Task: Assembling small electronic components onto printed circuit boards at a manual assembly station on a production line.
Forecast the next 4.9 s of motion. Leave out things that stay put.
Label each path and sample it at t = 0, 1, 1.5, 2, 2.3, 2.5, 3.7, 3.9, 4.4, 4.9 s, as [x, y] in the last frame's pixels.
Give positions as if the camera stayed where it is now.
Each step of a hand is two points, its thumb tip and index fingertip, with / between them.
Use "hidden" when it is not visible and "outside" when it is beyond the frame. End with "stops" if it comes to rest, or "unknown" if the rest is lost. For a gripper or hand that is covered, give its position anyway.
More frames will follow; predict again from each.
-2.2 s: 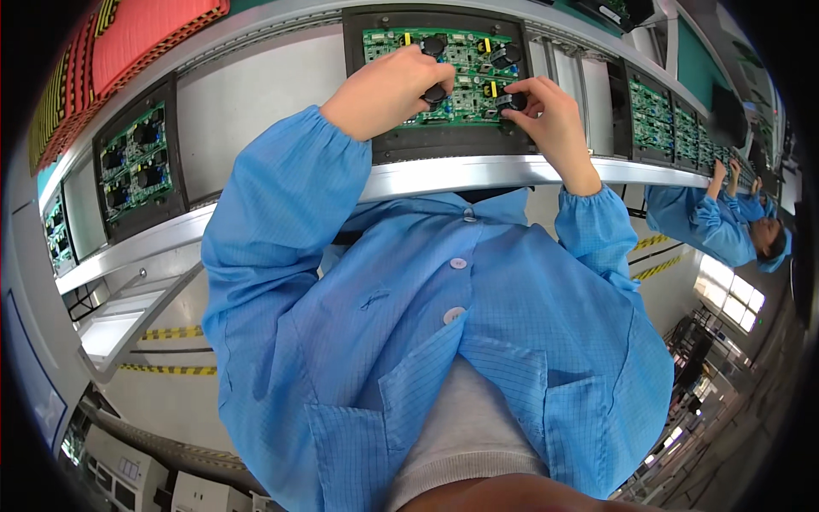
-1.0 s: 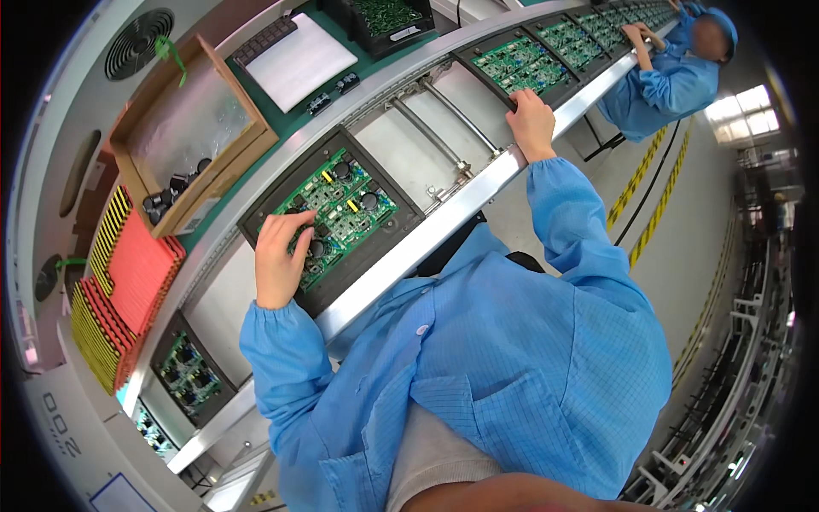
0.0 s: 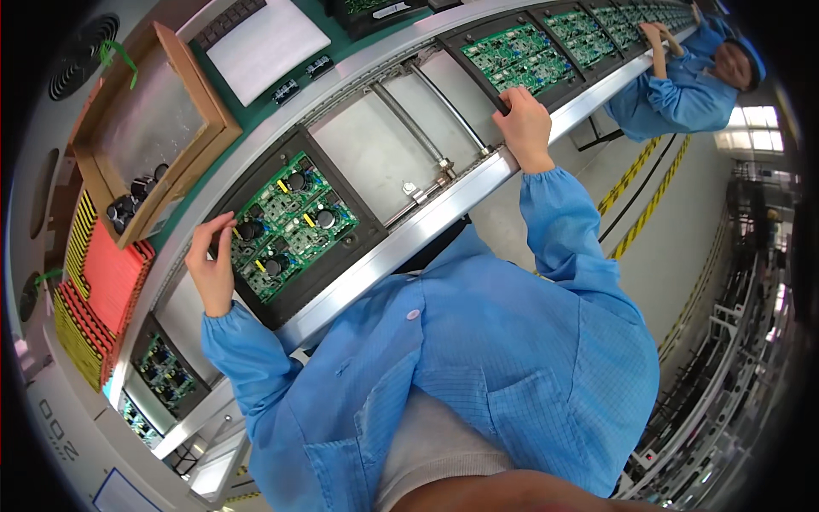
left hand: [224, 227]/[226, 214] [243, 226]/[243, 213] [254, 230]/[252, 219] [250, 237]/[250, 226] [249, 311]/[247, 302] [244, 318]/[241, 309] unknown
right hand: [499, 110]/[504, 99] [506, 108]/[511, 99] [504, 108]/[512, 100] outside outside outside [519, 80]/[519, 70] stops

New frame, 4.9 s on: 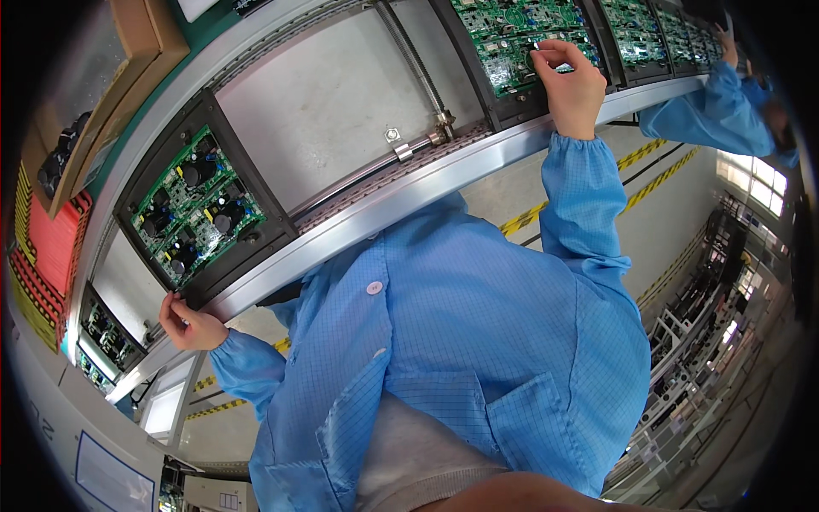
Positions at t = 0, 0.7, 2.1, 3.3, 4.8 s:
right hand: [535, 54]/[541, 44] outside [582, 48]/[587, 40] [568, 42]/[576, 39] unknown

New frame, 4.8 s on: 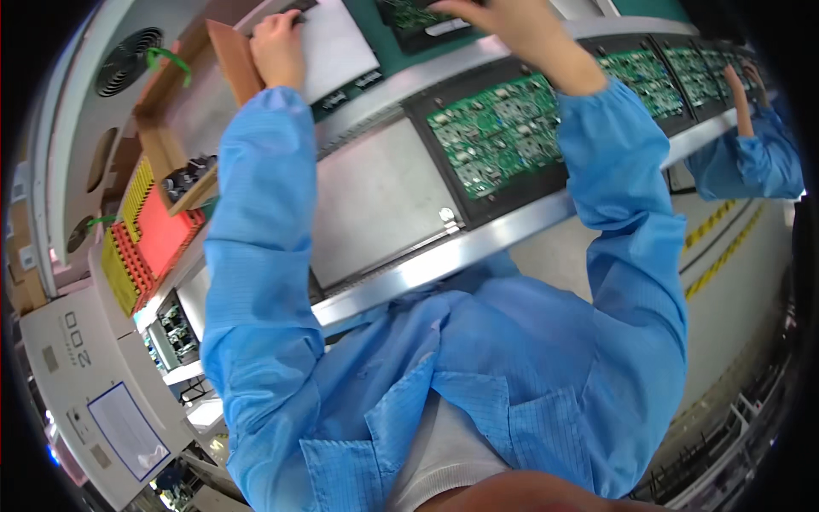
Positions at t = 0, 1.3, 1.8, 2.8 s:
small black box components: [294, 18] [485, 102] hidden hidden
left hand: [298, 24]/[298, 10] [479, 105]/[480, 94] [515, 144]/[511, 134] [501, 148]/[504, 146]
right hand: [446, 1]/outside [577, 125]/[571, 115] [581, 112]/[576, 107] [597, 99]/[591, 94]

